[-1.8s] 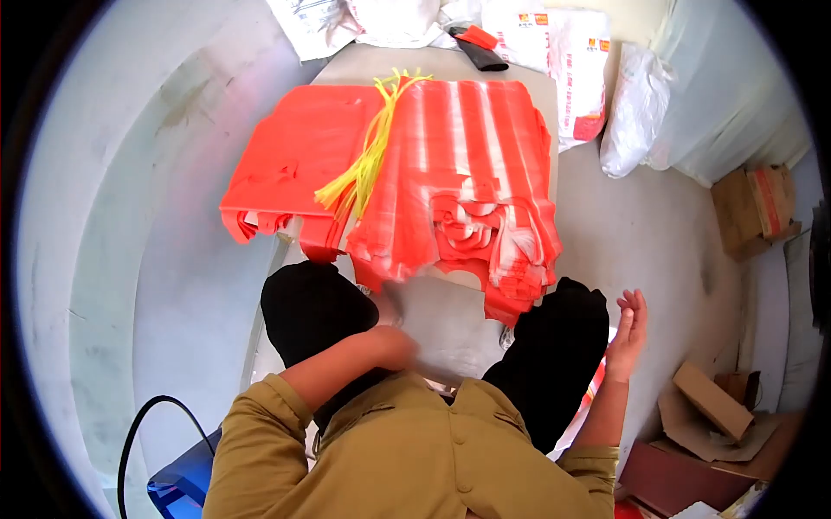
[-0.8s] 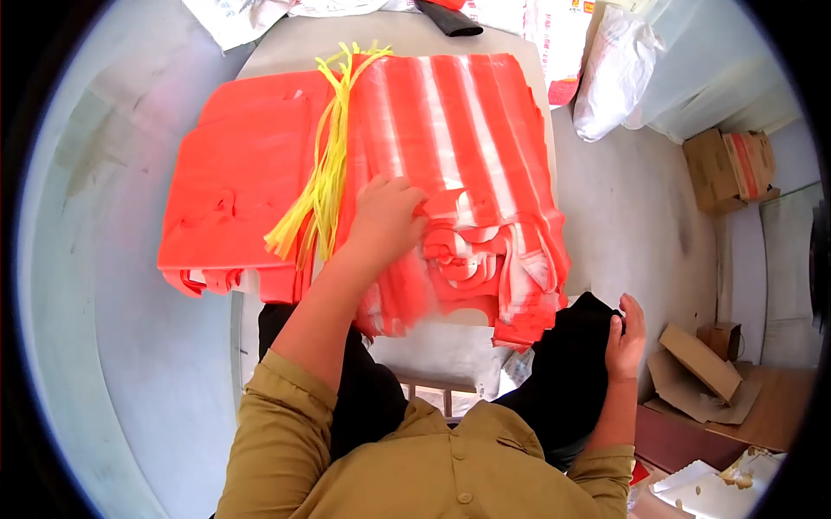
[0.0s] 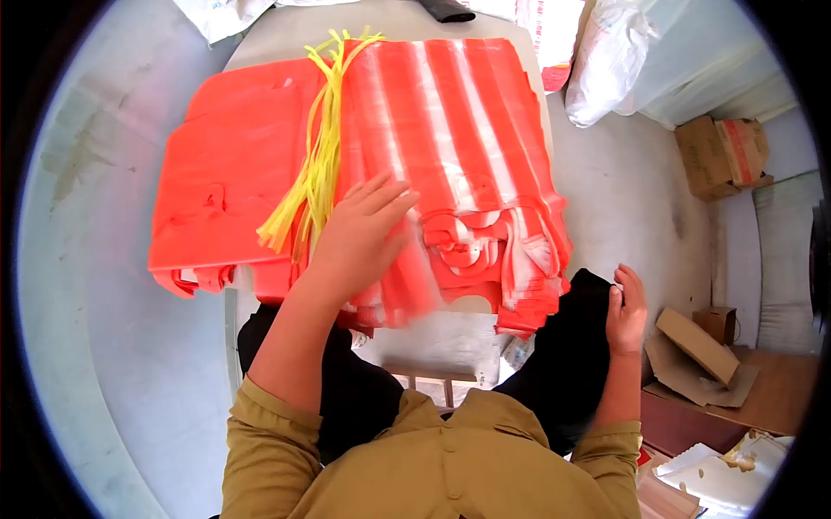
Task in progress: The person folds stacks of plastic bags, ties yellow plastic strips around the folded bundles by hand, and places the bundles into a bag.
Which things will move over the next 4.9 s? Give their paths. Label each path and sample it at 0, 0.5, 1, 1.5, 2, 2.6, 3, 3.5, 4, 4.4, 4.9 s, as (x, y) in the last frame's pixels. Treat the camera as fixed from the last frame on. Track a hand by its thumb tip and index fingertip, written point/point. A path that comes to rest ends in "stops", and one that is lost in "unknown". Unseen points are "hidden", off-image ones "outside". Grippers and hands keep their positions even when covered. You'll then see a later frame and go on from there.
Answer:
red and white striped plastic bag bundle: (441, 149) (445, 146) (438, 140) (432, 140) (432, 138) (432, 160) (430, 169) (418, 171) (414, 177) stops
left hand: (402, 237)/(412, 197) (411, 267)/(423, 211) (396, 239)/(411, 201) (371, 194)/(364, 168) (410, 231)/(381, 179) (365, 284)/(374, 234) (361, 289)/(364, 230) (358, 266)/(364, 226) (356, 268)/(375, 238) (346, 260)/(376, 245) (336, 262)/(372, 251)
right hand: (615, 286)/(618, 272) (530, 237)/(526, 210) (490, 206)/(491, 192) (503, 202)/(503, 190) (496, 191)/(493, 177) (461, 251)/(456, 239) (411, 274)/(392, 245) (381, 295)/(366, 266) (383, 314)/(375, 293) (381, 325)/(380, 301) (380, 308)/(365, 289)

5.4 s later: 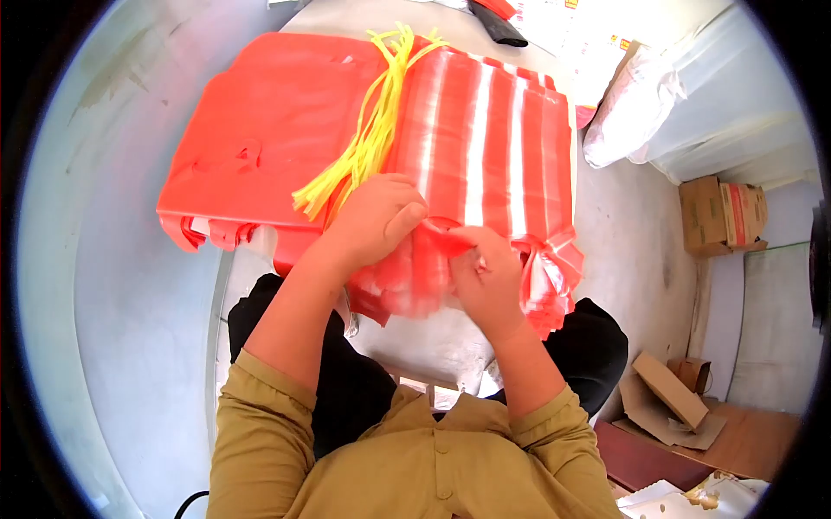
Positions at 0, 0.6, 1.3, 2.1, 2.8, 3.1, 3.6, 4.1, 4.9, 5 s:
red and white striped plastic bag bundle: (483, 158) (491, 149) (493, 150) (498, 154) (504, 153) (504, 152) (501, 151) (503, 153) (499, 143) (496, 141)
left hand: (429, 212)/(422, 211) (453, 202)/(448, 190) (457, 203)/(467, 185) (487, 223)/(488, 216) (485, 195)/(480, 210) (483, 196)/(486, 201) (480, 196)/(482, 204) (486, 208)/(480, 214) (478, 250)/(495, 233) (476, 252)/(492, 236)
right hand: (457, 249)/(453, 232) (499, 207)/(507, 184) (509, 220)/(499, 203) (522, 226)/(514, 216) (579, 206)/(577, 192) (585, 200)/(575, 184) (590, 191)/(576, 178) (577, 247)/(580, 218) (541, 216)/(530, 209) (528, 204)/(513, 198)

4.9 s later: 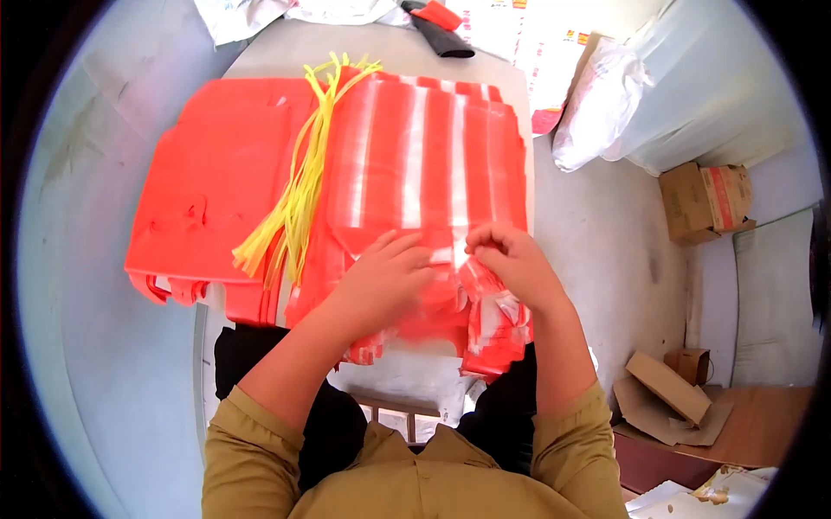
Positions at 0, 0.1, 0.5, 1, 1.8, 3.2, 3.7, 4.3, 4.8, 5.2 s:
red and white striped plastic bag bundle: (426, 174) (424, 173) (425, 172) (427, 175) (430, 172) (433, 201) (427, 212) (432, 212) (436, 209) (436, 206)
left hand: (414, 292)/(430, 273) (413, 294)/(428, 276) (407, 290)/(425, 274) (416, 285)/(425, 274) (420, 240)/(414, 235) (371, 277)/(375, 260) (364, 249)/(354, 247) (348, 253)/(335, 228) (336, 275)/(351, 242) (333, 268)/(350, 243)
right hand: (480, 248)/(469, 242) (464, 237)/(449, 232) (457, 245)/(447, 216) (449, 235)/(432, 210) (447, 277)/(438, 250) (469, 271)/(463, 267) (486, 250)/(482, 224) (508, 263)/(502, 260) (502, 286)/(504, 253) (507, 277)/(504, 248)

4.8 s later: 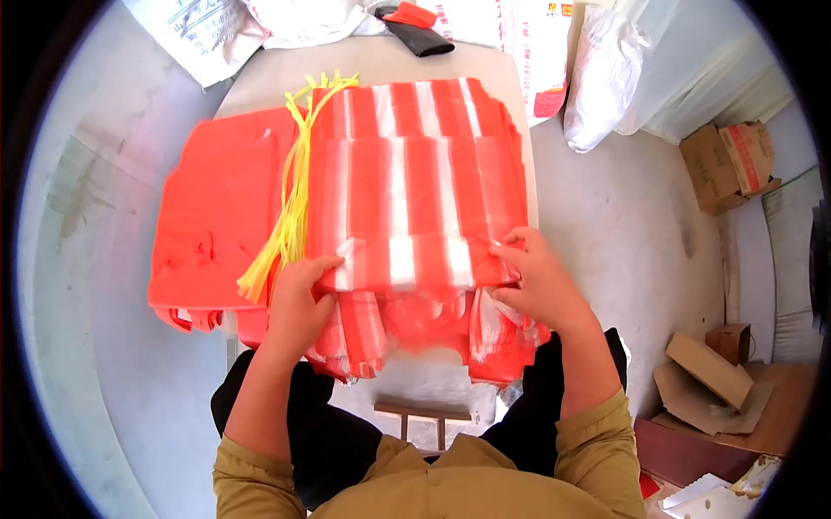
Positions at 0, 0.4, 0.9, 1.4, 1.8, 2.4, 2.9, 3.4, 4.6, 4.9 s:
red and white striped plastic bag bundle: (415, 218) (415, 214) (422, 239) (422, 233) (418, 230) (417, 227) (415, 223) (425, 242) (424, 231) (427, 227)
left hand: (327, 295)/(336, 262) (322, 289)/(334, 264) (327, 255)/(326, 258) (331, 232)/(325, 239) (369, 256)/(354, 227) (363, 278)/(376, 234) (345, 267)/(359, 233) (335, 228)/(326, 240) (373, 263)/(377, 216) (371, 256)/(378, 219)
right hand: (499, 289)/(496, 254) (504, 279)/(495, 248) (518, 237)/(516, 237) (509, 218)/(512, 219) (446, 290)/(444, 261) (494, 264)/(472, 220) (511, 251)/(486, 223) (518, 216)/(514, 215) (494, 250)/(479, 207) (511, 234)/(496, 206)

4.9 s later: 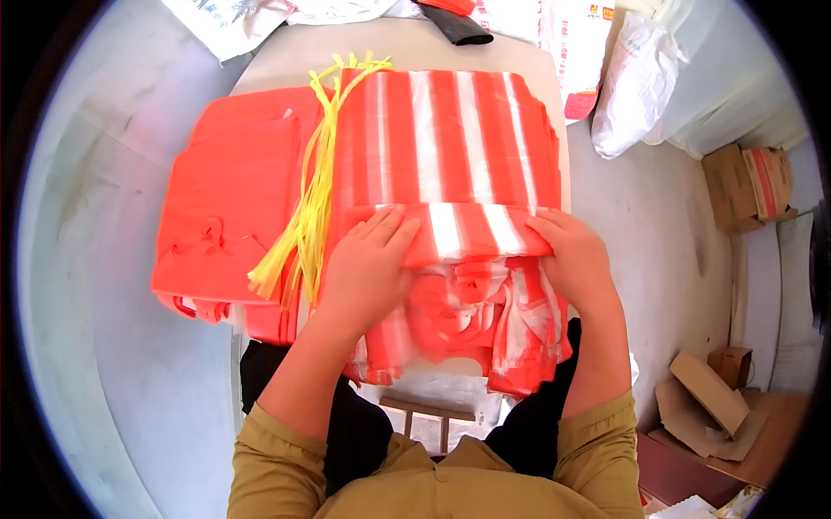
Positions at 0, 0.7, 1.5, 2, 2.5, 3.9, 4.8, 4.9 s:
red and white striped plastic bag bundle: (462, 234) (466, 243) (464, 262) (470, 256) (483, 258) (428, 281) (406, 292) (404, 285)
yellow plastic strip: hidden hidden hidden (309, 211) (302, 215) (377, 238) (363, 265) (363, 264)
left hand: (400, 260)/(410, 221) (430, 284)/(430, 243) (457, 362)/(477, 306) (298, 235)/(292, 234) (291, 239)/(290, 246) (425, 311)/(465, 338) (458, 396)/(467, 409) (457, 453)/(462, 459)
right hand: (548, 248)/(535, 217) (552, 210)/(564, 184) (458, 260)/(492, 192) (465, 263)/(487, 189) (477, 253)/(504, 187) (481, 312)/(472, 244) (437, 313)/(416, 301) (434, 313)/(415, 302)

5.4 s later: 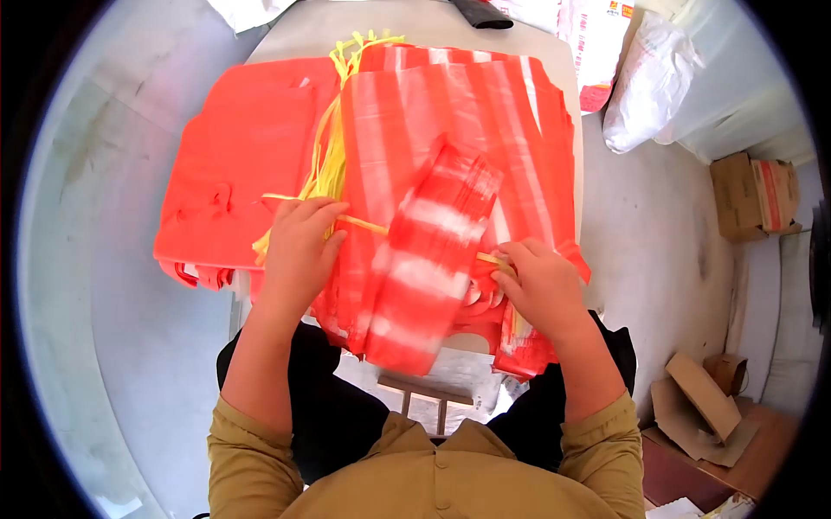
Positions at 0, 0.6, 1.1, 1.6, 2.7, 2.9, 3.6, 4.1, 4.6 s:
red and white striped plastic bag bundle: (430, 254) (430, 254) (450, 255) (460, 249) stops
yellow plastic strip: (382, 230) (493, 269) (500, 242) (506, 207) (470, 222) (466, 224) (481, 236) (466, 239) (460, 235)
left hand: (339, 231)/(344, 205) (386, 260)/(395, 248) (434, 261)/(454, 249) (470, 251)/(475, 236) (480, 229)/(476, 222) (473, 235)/(469, 231) (466, 228)/(465, 229) (419, 207)/(418, 238) (416, 199)/(427, 225)
right hand: (499, 272)/(505, 256) (549, 295)/(556, 298) (544, 225)/(521, 212) (515, 232)/(502, 216) (485, 242)/(484, 238) (492, 248)/(484, 226) (498, 240)/(496, 240) (511, 241)/(510, 256) (485, 234)/(486, 262)

